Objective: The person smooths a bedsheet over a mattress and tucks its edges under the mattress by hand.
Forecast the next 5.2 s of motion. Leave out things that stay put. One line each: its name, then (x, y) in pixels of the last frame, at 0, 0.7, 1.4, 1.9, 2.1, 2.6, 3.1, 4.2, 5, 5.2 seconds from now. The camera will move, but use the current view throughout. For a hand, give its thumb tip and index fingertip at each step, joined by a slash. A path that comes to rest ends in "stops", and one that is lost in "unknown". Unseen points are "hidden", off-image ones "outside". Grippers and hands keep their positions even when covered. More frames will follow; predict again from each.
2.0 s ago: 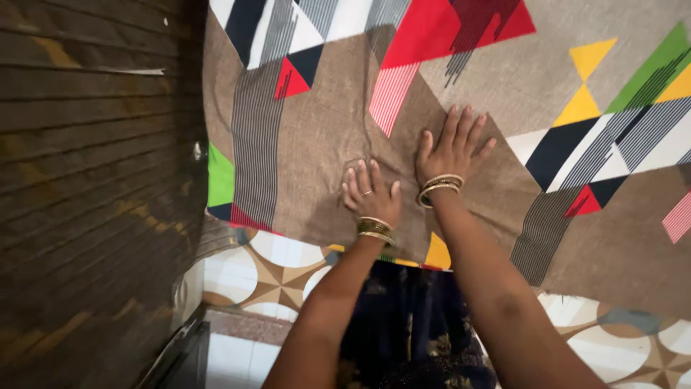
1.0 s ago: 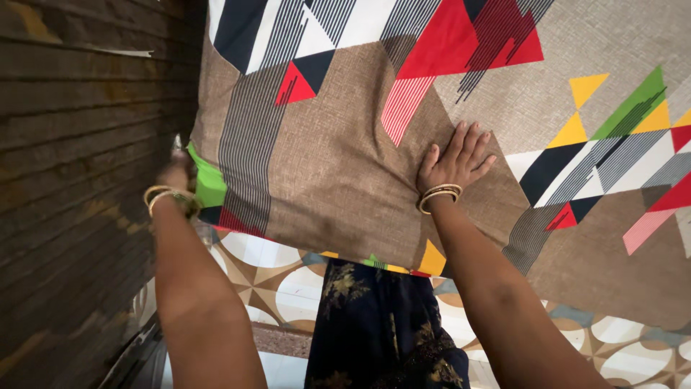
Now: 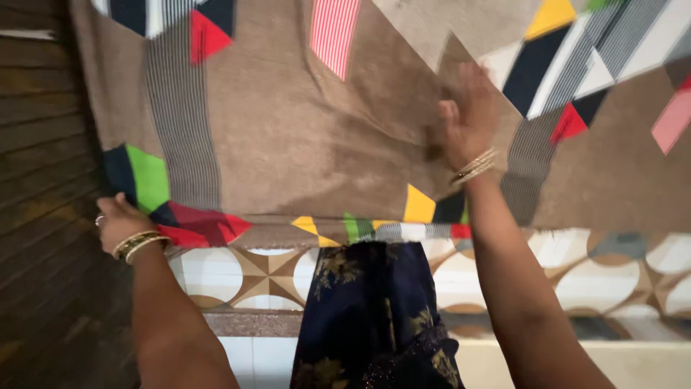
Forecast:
brown geometric-patterned bedsheet: (389, 108) (413, 143) (396, 138) (397, 138) (399, 144) (404, 136) (395, 119) (472, 137) (486, 139) (486, 138)
left hand: (121, 194)/(113, 208) (413, 244)/(414, 233) (399, 236)/(400, 220) (405, 228)/(407, 214) (405, 228)/(408, 214) (442, 236)/(448, 217) (448, 231)/(442, 228) (513, 242)/(516, 224) (541, 235)/(539, 224) (538, 241)/(554, 226)
right hand: (444, 105)/(466, 70) (408, 260)/(410, 239) (429, 224)/(425, 221) (439, 250)/(440, 240) (454, 241)/(468, 226) (457, 224)/(455, 217) (484, 246)/(494, 229) (534, 246)/(540, 222) (568, 242)/(570, 223) (552, 240)/(564, 218)

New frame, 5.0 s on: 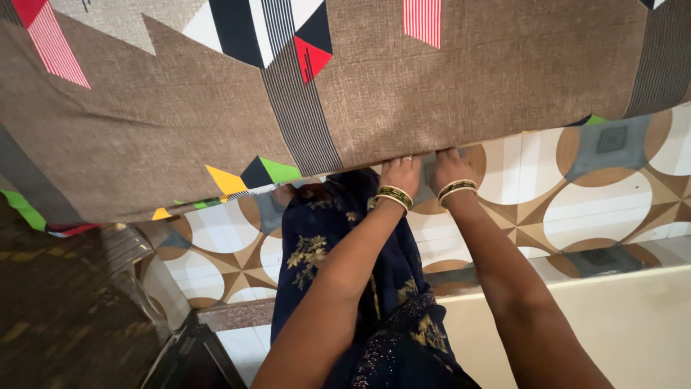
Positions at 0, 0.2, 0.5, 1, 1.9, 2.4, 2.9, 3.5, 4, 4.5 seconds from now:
brown geometric-patterned bedsheet: (313, 86) (311, 86) (290, 95) (244, 105) (229, 115) (226, 126) (218, 131) (205, 130) (203, 127) (177, 134)
left hand: (413, 168)/(414, 157) (400, 175)/(412, 155) (320, 193)/(324, 177) (240, 203)/(238, 193) (232, 205)/(232, 194) (213, 219)/(207, 199) (223, 204)/(215, 192) (182, 215)/(179, 201) (168, 216)/(167, 209) (138, 231)/(138, 216)
right hand: (437, 168)/(441, 148) (429, 171)/(441, 143) (426, 171)/(444, 140) (268, 204)/(267, 192) (239, 214)/(237, 194) (239, 209)/(243, 194) (243, 214)/(244, 188) (197, 228)/(192, 201) (194, 221)/(207, 204) (170, 229)/(172, 206)

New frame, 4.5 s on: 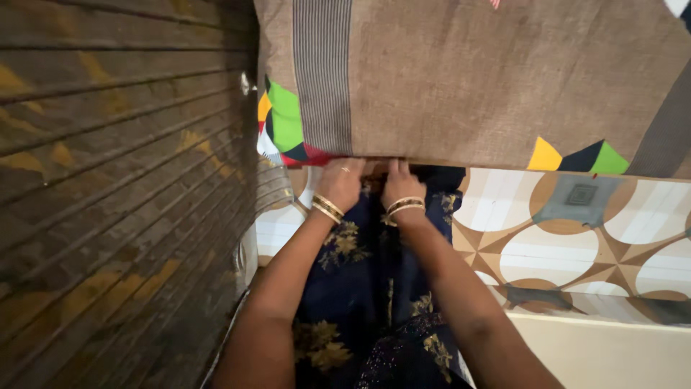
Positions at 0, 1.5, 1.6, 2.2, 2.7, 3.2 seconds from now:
brown geometric-patterned bedsheet: (470, 84) (468, 55) (474, 44) (494, 12) (528, 0) outside
left hand: (356, 178)/(360, 160) (268, 73)/(268, 68) (286, 97)/(287, 94) (268, 109)/(264, 105) (281, 108)/(284, 106) (353, 13)/outside
right hand: (391, 185)/(395, 160) (328, 176)/(335, 164) (332, 177)/(330, 163) (347, 158)/(349, 145) (439, 36)/(483, 1) (437, 45)/(480, 8)

